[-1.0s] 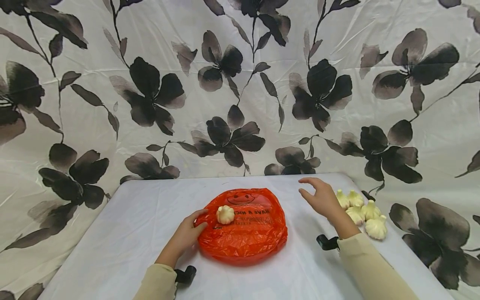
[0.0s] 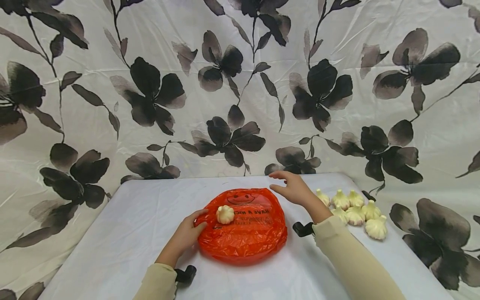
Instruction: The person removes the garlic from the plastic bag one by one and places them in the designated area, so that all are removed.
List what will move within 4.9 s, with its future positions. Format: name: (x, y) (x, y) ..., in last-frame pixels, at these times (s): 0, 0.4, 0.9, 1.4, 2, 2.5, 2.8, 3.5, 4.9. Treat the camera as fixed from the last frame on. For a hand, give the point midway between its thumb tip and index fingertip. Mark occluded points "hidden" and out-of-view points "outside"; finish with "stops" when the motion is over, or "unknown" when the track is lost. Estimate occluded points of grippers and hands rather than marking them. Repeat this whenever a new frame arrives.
white garlic bulb: (225, 215) (225, 215) (225, 215) (225, 215) (224, 216) (225, 215) (226, 213) (233, 208) (279, 200)
right hand: (262, 181) (249, 183) (233, 191) (223, 199) (214, 209) (214, 209) (216, 206) (223, 199) (274, 190)

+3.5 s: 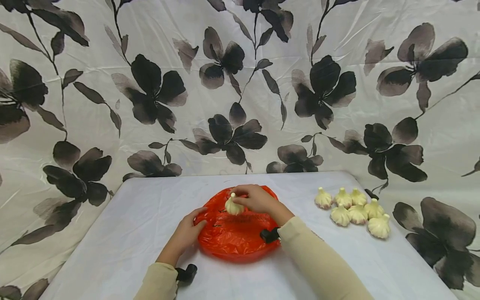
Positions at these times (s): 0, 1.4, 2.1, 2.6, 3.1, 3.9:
white garlic bulb: (234, 206) (281, 198) (316, 204) (334, 209) (350, 214) (360, 223)
right hand: (225, 197) (275, 189) (308, 194) (328, 199) (344, 204) (352, 214)

